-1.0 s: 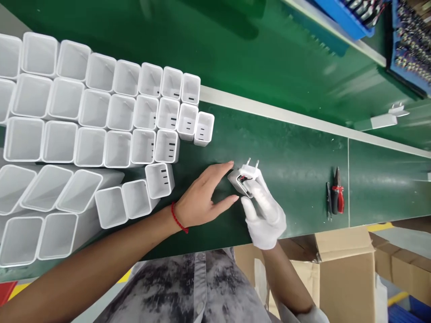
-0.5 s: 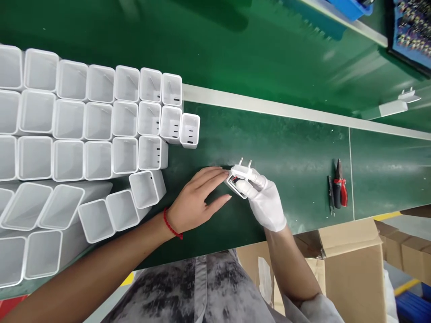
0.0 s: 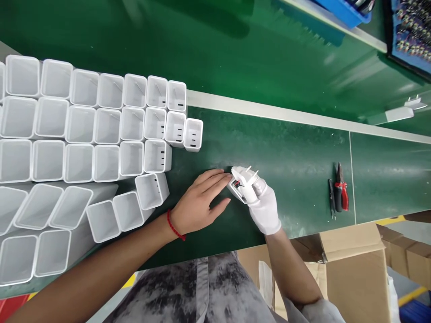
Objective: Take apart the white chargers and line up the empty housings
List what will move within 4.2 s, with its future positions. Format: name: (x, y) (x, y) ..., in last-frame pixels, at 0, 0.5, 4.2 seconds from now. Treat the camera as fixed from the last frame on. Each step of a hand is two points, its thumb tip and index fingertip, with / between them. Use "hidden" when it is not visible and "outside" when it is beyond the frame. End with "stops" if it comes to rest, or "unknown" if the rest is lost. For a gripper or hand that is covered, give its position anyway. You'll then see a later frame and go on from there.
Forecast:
white charger with loose plug cap: (242, 186) (245, 183) (381, 130)
left hand: (228, 196)/(235, 179) (225, 198)/(234, 180) (238, 215)/(233, 193)
right hand: (240, 181)/(237, 170) (235, 194)/(240, 173) (278, 281)/(278, 262)

